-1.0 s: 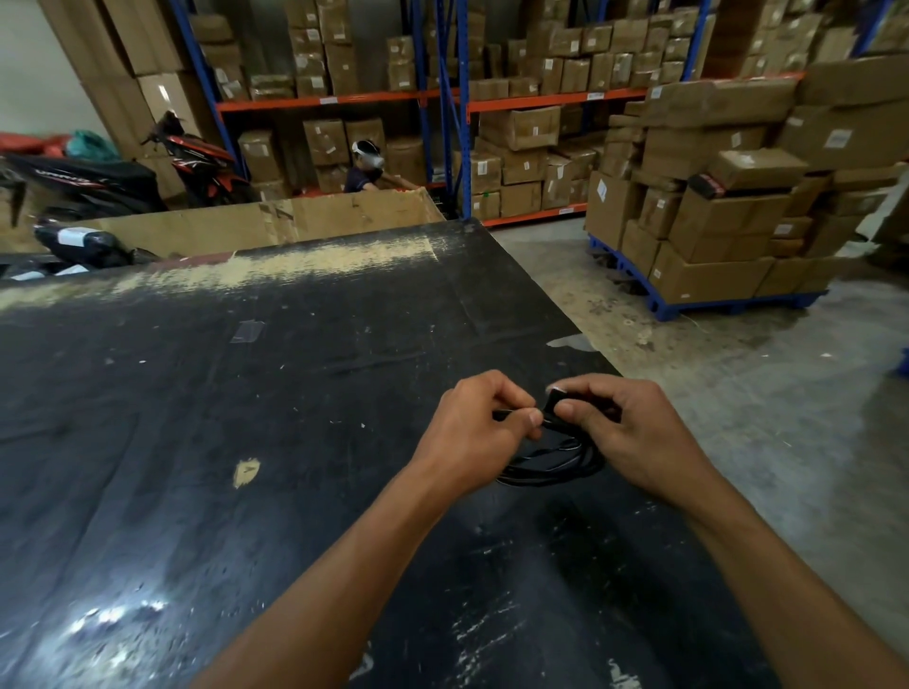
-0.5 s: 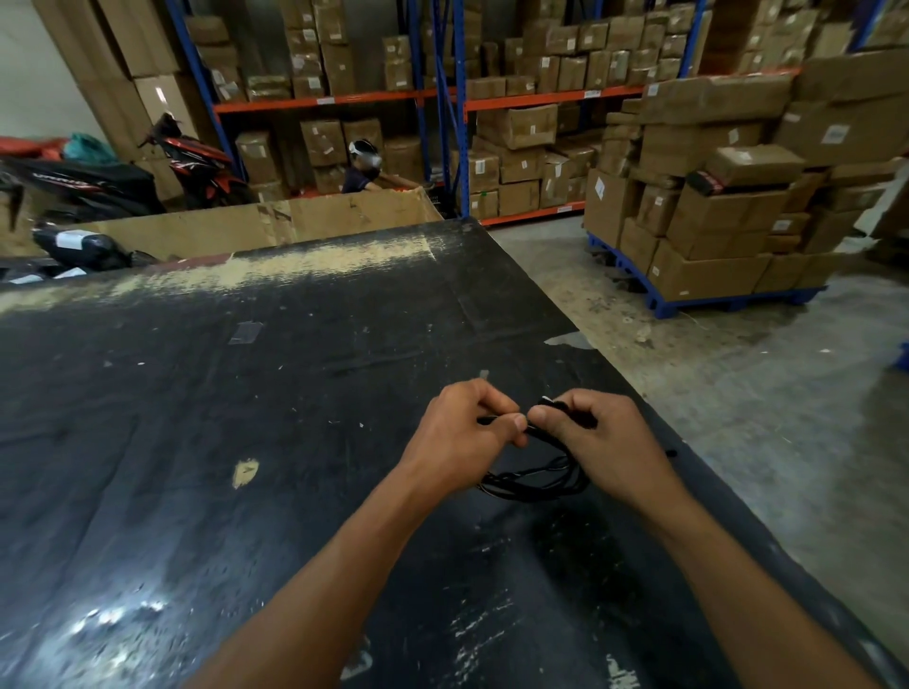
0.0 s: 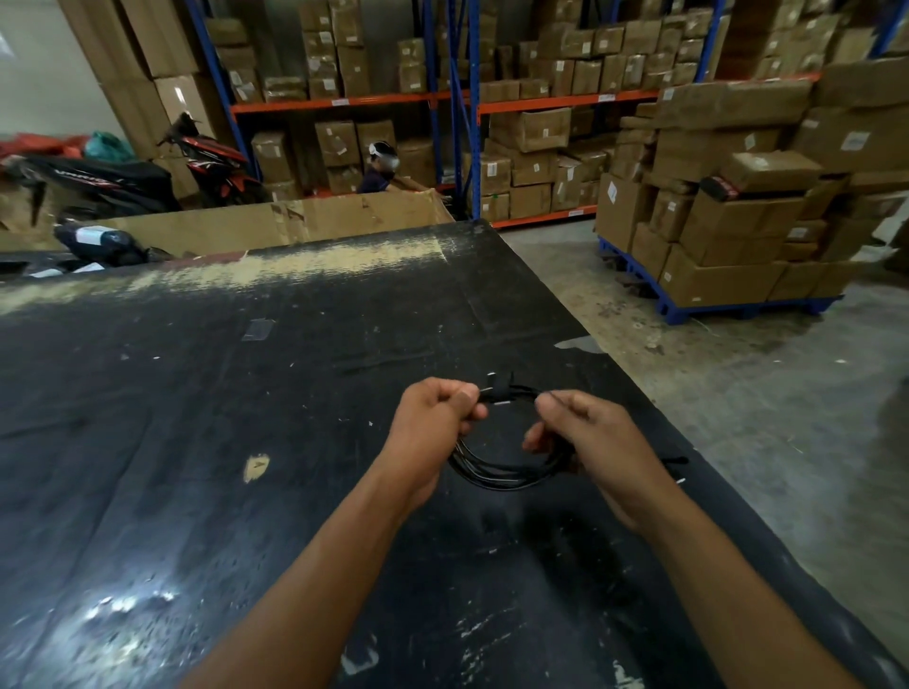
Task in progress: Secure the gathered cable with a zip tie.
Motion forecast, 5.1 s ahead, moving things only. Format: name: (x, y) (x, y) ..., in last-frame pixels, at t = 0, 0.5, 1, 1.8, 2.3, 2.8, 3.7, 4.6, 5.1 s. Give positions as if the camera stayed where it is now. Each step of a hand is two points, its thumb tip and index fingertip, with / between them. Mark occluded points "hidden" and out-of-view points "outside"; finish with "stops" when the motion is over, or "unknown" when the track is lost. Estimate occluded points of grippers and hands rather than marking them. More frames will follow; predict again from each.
coiled black cable: (508, 438) (486, 428) (461, 454) (478, 468) (500, 464) (509, 455) (528, 475) (539, 467) (510, 487)
black cable tie with white tag: (676, 469) (676, 469) (676, 469) (676, 469) (676, 469) (676, 469) (623, 452) (544, 398) (542, 405)
left hand: (471, 389)/(477, 396) (433, 392)/(438, 396) (433, 425)/(437, 423) (443, 414)/(459, 433) (482, 415)/(489, 417) (493, 392)/(505, 402) (525, 417)/(533, 427) (546, 394)/(542, 420) (528, 416)/(512, 427)
right hand: (539, 397)/(528, 411) (506, 435)/(530, 370) (492, 486)/(496, 465) (486, 447)/(493, 414) (525, 435)/(518, 433) (536, 408)/(523, 415) (635, 440)/(634, 440) (551, 393)/(552, 387) (571, 400)/(537, 386)

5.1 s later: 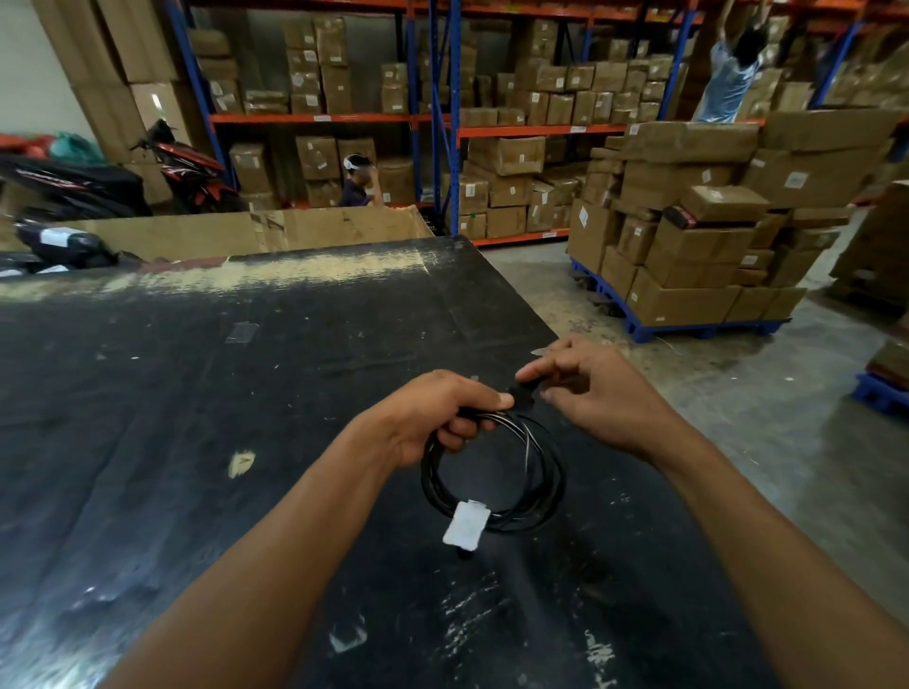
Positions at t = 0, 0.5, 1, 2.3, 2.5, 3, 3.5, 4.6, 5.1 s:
coiled black cable: (493, 469) (484, 438) (487, 408) (486, 408) (490, 410) (495, 406) (495, 412) (353, 392) (334, 402)
black cable tie with white tag: (523, 393) (514, 373) (506, 399) (502, 367) (506, 372) (508, 365) (510, 363) (338, 344) (326, 370)
left hand: (510, 406)/(496, 414) (480, 377)/(473, 396) (460, 363)/(484, 362) (488, 373)/(486, 376) (498, 384)/(495, 383) (491, 378)/(483, 377) (467, 367)/(471, 367) (294, 380)/(307, 366) (292, 399)/(281, 393)
right hand: (547, 393)/(518, 379) (538, 384)/(537, 383) (510, 407)/(501, 399) (527, 357)/(513, 344) (516, 369)/(512, 363) (509, 362)/(505, 341) (502, 359)/(500, 373) (401, 385)/(390, 393) (371, 395)/(377, 385)

